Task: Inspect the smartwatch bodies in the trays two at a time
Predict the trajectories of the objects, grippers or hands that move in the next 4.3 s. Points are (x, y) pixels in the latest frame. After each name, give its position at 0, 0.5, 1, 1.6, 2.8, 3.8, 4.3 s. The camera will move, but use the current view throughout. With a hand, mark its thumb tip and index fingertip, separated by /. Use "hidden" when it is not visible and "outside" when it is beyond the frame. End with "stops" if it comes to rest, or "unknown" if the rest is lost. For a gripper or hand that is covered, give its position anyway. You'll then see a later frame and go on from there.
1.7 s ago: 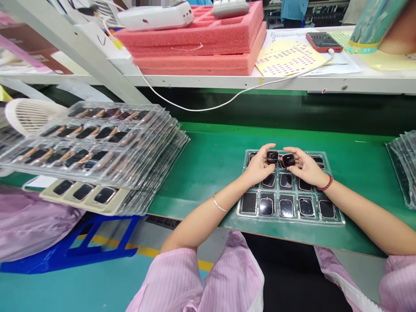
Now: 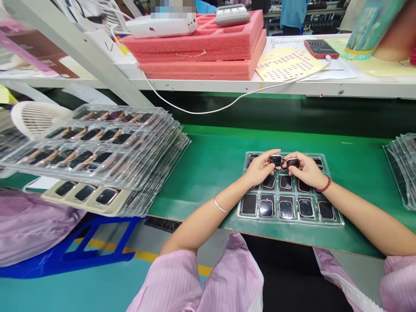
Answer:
rose-gold smartwatch body: (276, 160) (276, 162) (275, 161) (275, 161) (274, 160) (282, 194) (273, 158)
rose-gold smartwatch body: (292, 163) (292, 163) (293, 162) (292, 163) (292, 162) (310, 171) hidden
left hand: (277, 166)/(281, 150) (277, 167)/(282, 154) (277, 168)/(282, 153) (277, 167)/(281, 156) (274, 169)/(278, 153) (276, 219)/(295, 179) (277, 167)/(279, 152)
right hand: (289, 168)/(284, 160) (288, 168)/(284, 161) (289, 168)/(285, 159) (288, 170)/(284, 159) (289, 169)/(283, 160) (319, 171)/(300, 161) unknown

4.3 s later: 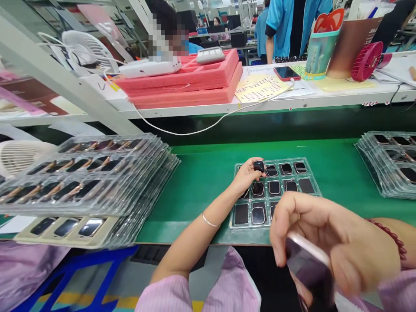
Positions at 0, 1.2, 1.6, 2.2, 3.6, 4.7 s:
rose-gold smartwatch body: (259, 166) hidden (248, 161) (258, 169) stops
rose-gold smartwatch body: (311, 270) hidden (292, 174) (275, 166) (268, 168) (270, 166)

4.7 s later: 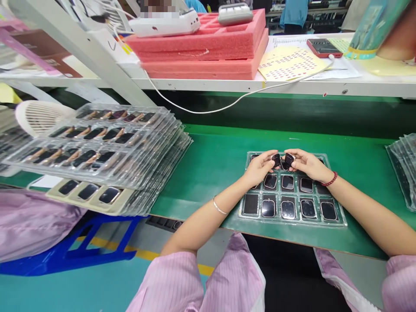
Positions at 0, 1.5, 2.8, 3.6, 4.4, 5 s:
rose-gold smartwatch body: (276, 160) (252, 203) stops
rose-gold smartwatch body: (289, 160) hidden (322, 186) (322, 186) hidden hidden
rose-gold smartwatch body: (268, 208) (276, 184) (280, 161) (277, 165) stops
rose-gold smartwatch body: (289, 210) (289, 184) (289, 162) (295, 165) stops
left hand: (278, 164)/(278, 152) (281, 183)/(278, 180) (281, 162)/(282, 152) (278, 160)/(281, 159) (281, 165)/(283, 160) (280, 166)/(284, 160)
right hand: (289, 165)/(284, 154) (291, 186)/(295, 182) (291, 166)/(286, 156) (293, 159)/(287, 160) (290, 164)/(285, 160) (290, 165)/(285, 162)

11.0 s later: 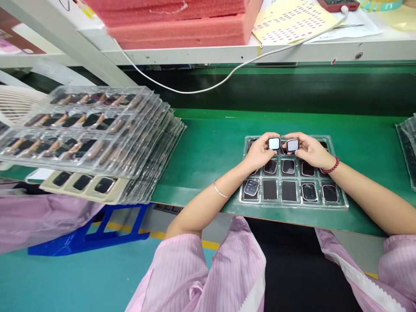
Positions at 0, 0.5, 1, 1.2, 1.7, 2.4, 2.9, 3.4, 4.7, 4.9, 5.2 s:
left hand: (276, 152)/(280, 137) (280, 149)/(282, 139) (280, 150)/(281, 139) (280, 148)/(281, 140) (278, 149)/(280, 140) (282, 145)/(281, 143) (281, 142)/(282, 143) (277, 145)/(282, 135) (282, 148)/(283, 141) (280, 150)/(283, 142) (279, 150)/(283, 140)
right hand: (292, 153)/(284, 138) (289, 150)/(284, 141) (289, 152)/(284, 142) (291, 149)/(284, 142) (292, 153)/(284, 142) (289, 150)/(285, 146) (291, 145)/(286, 148) (292, 147)/(283, 139) (291, 150)/(289, 146) stops

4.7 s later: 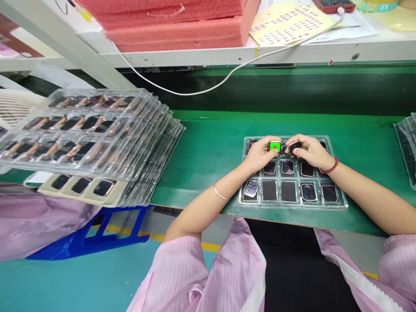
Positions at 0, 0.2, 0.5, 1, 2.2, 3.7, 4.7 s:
rose-gold smartwatch body: (295, 148) (294, 150) (293, 148) (291, 146) (300, 133) (294, 140) (294, 147)
left hand: (281, 151)/(281, 144) (278, 152)/(281, 144) (277, 152)/(281, 143) (277, 151)/(280, 144) (277, 143)/(277, 135) (278, 155)/(278, 136) (278, 153)/(282, 140)
right hand: (290, 153)/(287, 148) (291, 154)/(286, 146) (291, 154)/(286, 146) (292, 155)/(284, 143) (308, 123)/(288, 140) (288, 153)/(288, 137) (289, 153)/(287, 147)

